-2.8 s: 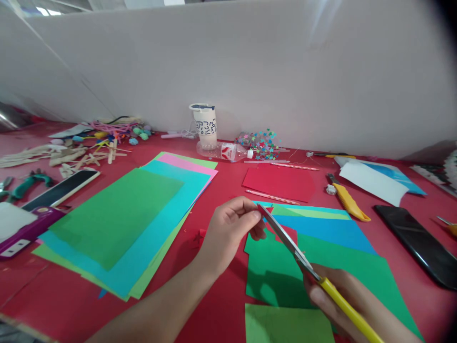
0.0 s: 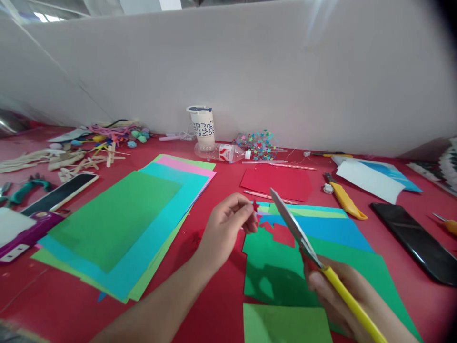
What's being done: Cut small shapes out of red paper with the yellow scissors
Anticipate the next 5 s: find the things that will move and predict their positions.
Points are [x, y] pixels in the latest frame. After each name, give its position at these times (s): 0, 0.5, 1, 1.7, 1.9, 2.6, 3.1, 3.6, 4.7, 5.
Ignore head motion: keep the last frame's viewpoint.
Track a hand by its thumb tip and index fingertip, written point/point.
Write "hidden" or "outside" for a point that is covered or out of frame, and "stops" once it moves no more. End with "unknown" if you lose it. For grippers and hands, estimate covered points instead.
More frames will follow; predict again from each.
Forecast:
yellow-handled scissors: [320, 266] [318, 256] [321, 248] [303, 231] [300, 232] [327, 240] [322, 259] [322, 273] stops
tiny red paper cutout: [255, 207] [231, 208] [232, 201] stops
small red paper square: [283, 235] [283, 235] [283, 235] [283, 235] [286, 233] [301, 249] [265, 207] [262, 209] stops
left hand: [253, 207]/[252, 217] [228, 207]/[231, 212] [266, 231]/[264, 213] [281, 241]/[284, 226] [281, 239]/[286, 228] [301, 245]/[289, 245] [271, 211]/[269, 215] [273, 214]/[268, 219] [273, 214]/[269, 220] [272, 213]/[267, 212]
right hand: [308, 271]/[316, 296] [298, 261]/[321, 281] [303, 250]/[324, 270] [301, 239]/[305, 240] [301, 239]/[305, 240] [309, 245]/[314, 253] [305, 273]/[307, 274] [306, 284]/[311, 296] [315, 280]/[312, 300] [311, 280]/[310, 296]

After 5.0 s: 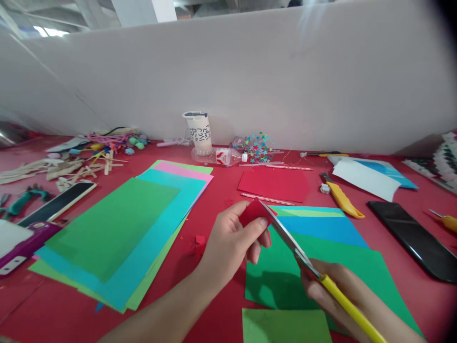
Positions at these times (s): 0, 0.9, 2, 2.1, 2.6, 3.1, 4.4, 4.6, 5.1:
yellow-handled scissors: [318, 275] [317, 274] [322, 274] [322, 274] [316, 274] [315, 274] [341, 255] [345, 252] [314, 268]
small red paper square: [255, 213] [255, 213] [263, 220] [263, 220] [266, 220] [268, 221] [296, 257] [291, 244] [251, 201]
left hand: [267, 216]/[263, 215] [266, 215]/[263, 213] [266, 216]/[269, 229] [266, 216]/[269, 228] [268, 217]/[269, 233] [269, 216]/[271, 235] [309, 264]/[303, 267] [298, 250]/[292, 254] [258, 207]/[258, 215]
right hand: [307, 282]/[309, 299] [306, 282]/[310, 296] [313, 283]/[332, 305] [313, 283]/[333, 305] [305, 279]/[302, 294] [301, 279]/[310, 301] unknown

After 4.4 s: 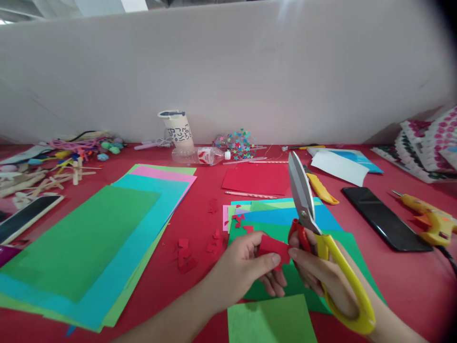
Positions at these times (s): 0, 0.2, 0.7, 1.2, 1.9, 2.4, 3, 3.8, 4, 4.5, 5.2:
yellow-handled scissors: [314, 242] [317, 239] [290, 258] [290, 264] stops
small red paper square: [273, 250] [270, 238] [226, 200] [229, 204] stops
left hand: [285, 255]/[280, 259] [274, 243]/[270, 247] [233, 206]/[234, 213] [241, 209]/[236, 218] [243, 211]/[242, 219] [244, 211]/[242, 219] [241, 209]/[243, 216] stops

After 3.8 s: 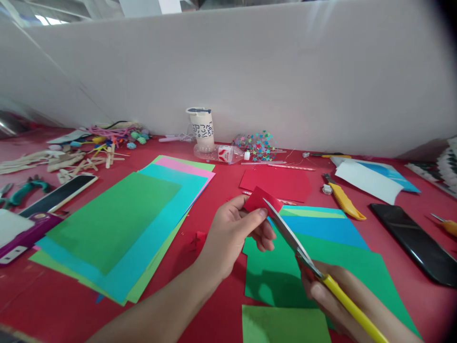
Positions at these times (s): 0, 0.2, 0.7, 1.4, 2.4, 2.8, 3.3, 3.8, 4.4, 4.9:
small red paper square: [262, 201] [262, 201] [261, 202] [260, 204] [260, 205] [260, 207] [260, 209] [261, 211] [260, 211] [260, 207]
left hand: [267, 209]/[268, 215] [267, 209]/[269, 214] [267, 209]/[268, 215] [267, 210]/[269, 215] [267, 212]/[268, 219] [269, 213]/[269, 224] [273, 215]/[273, 228] [275, 217]/[275, 234] [275, 217]/[272, 243] [270, 213]/[267, 229]

